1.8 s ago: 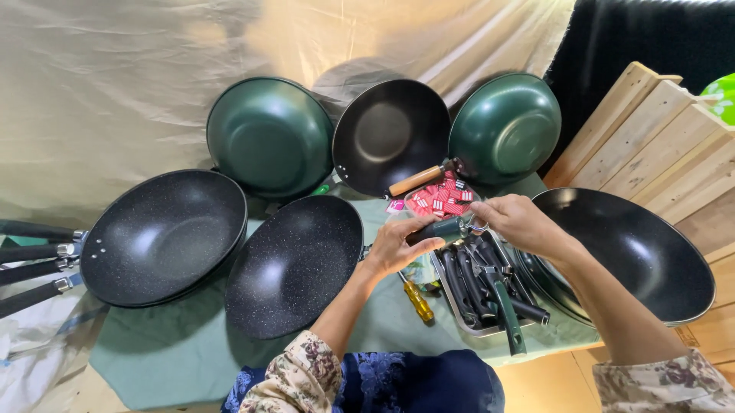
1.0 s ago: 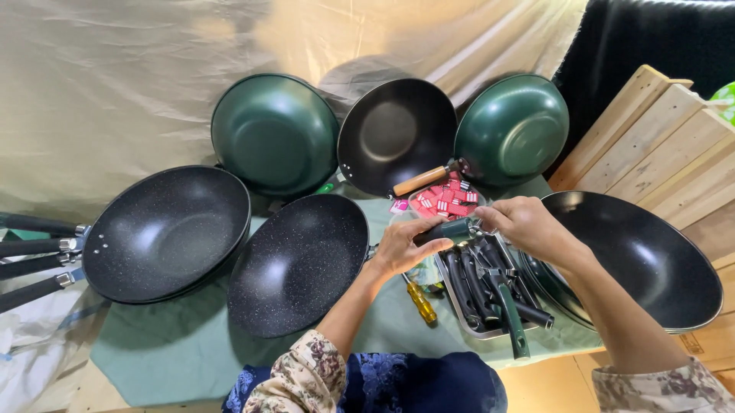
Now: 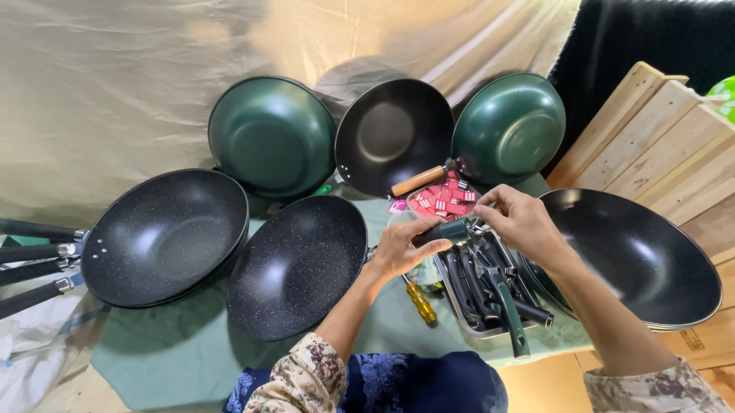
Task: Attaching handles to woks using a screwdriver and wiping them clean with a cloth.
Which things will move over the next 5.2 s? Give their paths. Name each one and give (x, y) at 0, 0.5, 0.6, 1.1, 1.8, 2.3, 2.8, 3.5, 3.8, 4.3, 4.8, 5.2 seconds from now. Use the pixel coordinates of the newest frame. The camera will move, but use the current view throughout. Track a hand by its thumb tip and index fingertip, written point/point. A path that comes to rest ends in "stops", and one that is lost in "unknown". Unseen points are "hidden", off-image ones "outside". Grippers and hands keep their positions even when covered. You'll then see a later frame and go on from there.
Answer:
right hand: (478, 207)/(479, 208) (478, 205)/(485, 229) (476, 203)/(482, 225) (468, 222)/(473, 200) (463, 208)/(466, 208) (472, 205)/(479, 224) (470, 201)/(478, 225) (469, 217)/(469, 215) (467, 213)/(477, 231) (468, 199)/(472, 228) (472, 228)/(465, 207) (471, 224)/(474, 219)

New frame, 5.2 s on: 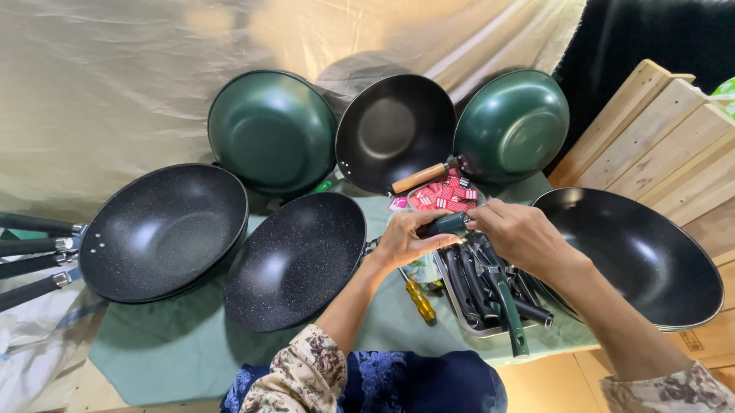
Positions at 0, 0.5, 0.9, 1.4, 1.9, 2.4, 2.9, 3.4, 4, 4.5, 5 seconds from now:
left hand: (454, 239)/(451, 215) (420, 230)/(421, 222) (421, 239)/(422, 224) (420, 237)/(419, 225) (419, 238)/(418, 225) (423, 236)/(422, 222) (455, 236)/(452, 220) (454, 233)/(452, 220) (457, 238)/(454, 225) (457, 239)/(455, 224) (452, 234)/(450, 219)
right hand: (472, 222)/(475, 218) (479, 217)/(479, 217) (476, 216)/(479, 219) (476, 210)/(478, 202) (484, 216)/(475, 204) (476, 215)/(482, 223) (473, 212)/(474, 213) (477, 202)/(486, 221) (480, 221)/(477, 206) (474, 214)/(488, 232) (476, 199)/(475, 228)

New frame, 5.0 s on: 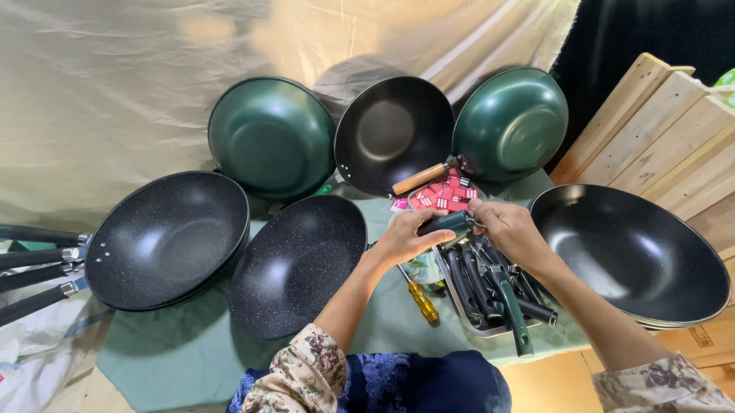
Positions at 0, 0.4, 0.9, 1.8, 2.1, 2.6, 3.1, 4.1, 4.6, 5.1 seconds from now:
metal hanging-ring screw: (478, 223) (473, 215) (473, 218) (485, 232) (481, 221) (478, 226) (483, 235) (483, 234) (487, 237) (482, 232)
left hand: (451, 236)/(449, 220) (450, 233)/(447, 218) (451, 235)/(449, 219) (460, 246)/(456, 230) (459, 243)/(455, 226) (459, 244)/(455, 228) (462, 250)/(458, 235) (462, 254)/(462, 227) stops
right hand: (473, 199)/(473, 229) (475, 223)/(466, 201) (474, 225)/(471, 211) (471, 217)/(482, 241) (476, 225)/(473, 210) (486, 231)/(478, 212) (491, 238)/(492, 232) (484, 223)/(493, 244) (484, 220)/(487, 249) (478, 244)/(473, 219)

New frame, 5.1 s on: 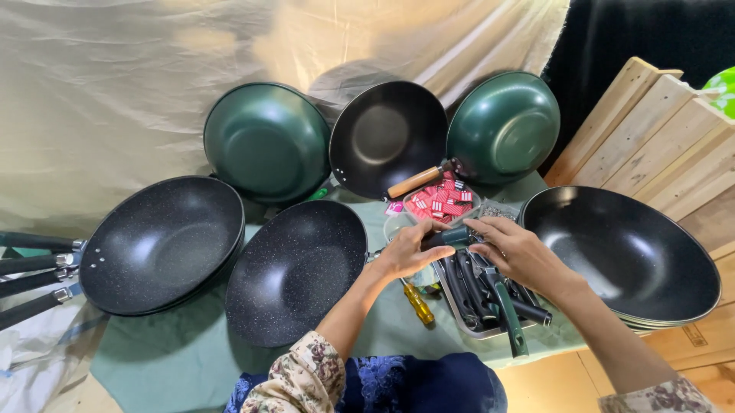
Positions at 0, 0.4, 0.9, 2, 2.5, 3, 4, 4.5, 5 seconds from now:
black speckled wok with black and green handle: (300, 273) (300, 271) (301, 273) (311, 276) (312, 275) (305, 268) (268, 271) stops
metal hanging-ring screw: (474, 234) (475, 238) (479, 245) (489, 263) (487, 262) (487, 245) (416, 222) (431, 226) (427, 225)
left hand: (451, 254)/(450, 231) (452, 254)/(450, 234) (457, 259)/(455, 238) (456, 273)/(455, 255) (455, 273)/(451, 257) (448, 264)/(447, 241) (401, 243)/(402, 218) (408, 246)/(407, 218) (409, 245)/(408, 218)
right hand: (471, 246)/(466, 222) (479, 246)/(478, 233) (479, 237)/(482, 259) (482, 257)/(483, 263) (481, 261)/(478, 254) (465, 261)/(467, 235) (429, 229)/(412, 221) (427, 211)/(420, 198) (427, 231)/(431, 217)

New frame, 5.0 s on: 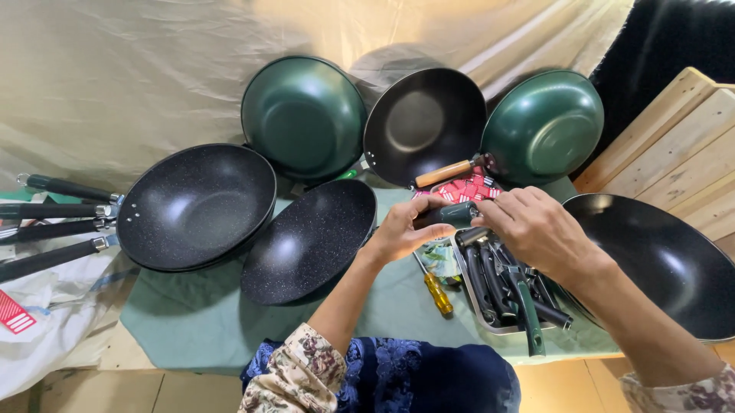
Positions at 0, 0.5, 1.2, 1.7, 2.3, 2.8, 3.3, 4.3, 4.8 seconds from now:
black speckled wok with black and green handle: (310, 242) (311, 243) (313, 244) (315, 244) (312, 244) (314, 245) (314, 244) (338, 256) (333, 260)
metal hanging-ring screw: (477, 212) (481, 207) (488, 218) (482, 217) (484, 212) (481, 218) (483, 218) (519, 278) (521, 277)
left hand: (452, 231)/(452, 204) (451, 232)/(450, 205) (457, 234)/(456, 206) (459, 235)/(458, 208) (453, 228)/(452, 201) (456, 236)/(455, 209) (455, 238)/(454, 212) (498, 284)/(493, 264) (467, 235)/(467, 236)
right hand: (476, 219)/(481, 205) (472, 202)/(470, 179) (480, 196)/(487, 233) (481, 220)/(483, 209) (483, 221)/(478, 196) (485, 217)/(499, 217) (484, 206)/(493, 225) (515, 274)/(512, 277) (497, 229)/(495, 228)

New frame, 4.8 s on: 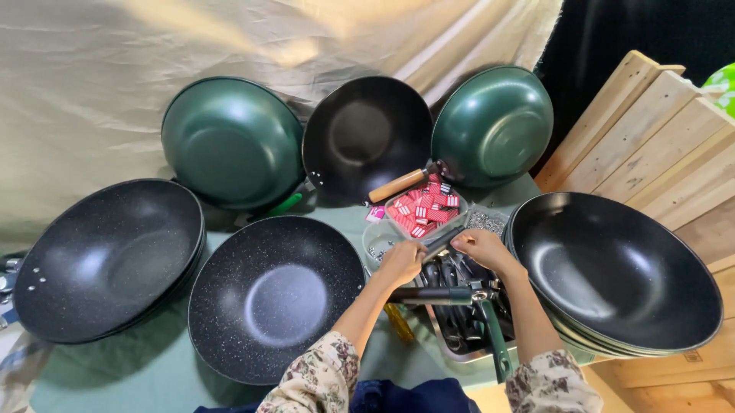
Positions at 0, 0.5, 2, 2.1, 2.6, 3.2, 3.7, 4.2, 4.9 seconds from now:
small red and white label tag: hidden hidden (421, 221) (418, 222) (400, 234) (333, 284) (303, 295) (298, 305) (292, 311)
small metal tag fastener: hidden hidden hidden hidden hidden (398, 244) (328, 289) (330, 296) (317, 302)
left hand: (424, 254)/(425, 254) (427, 236)/(429, 226) (425, 228)/(429, 230) (421, 230)/(426, 225) (404, 241)/(409, 238) (340, 283)/(348, 272) (321, 297)/(327, 287) (318, 304)/(317, 294) (309, 305)/(309, 307)
right hand: (454, 244)/(453, 243) (433, 224)/(437, 225) (486, 230)/(483, 234) (488, 231)/(484, 234) (465, 223)/(467, 225) (404, 244)/(397, 245) (332, 293)/(331, 296) (332, 298)/(329, 298) (318, 308)/(315, 310)

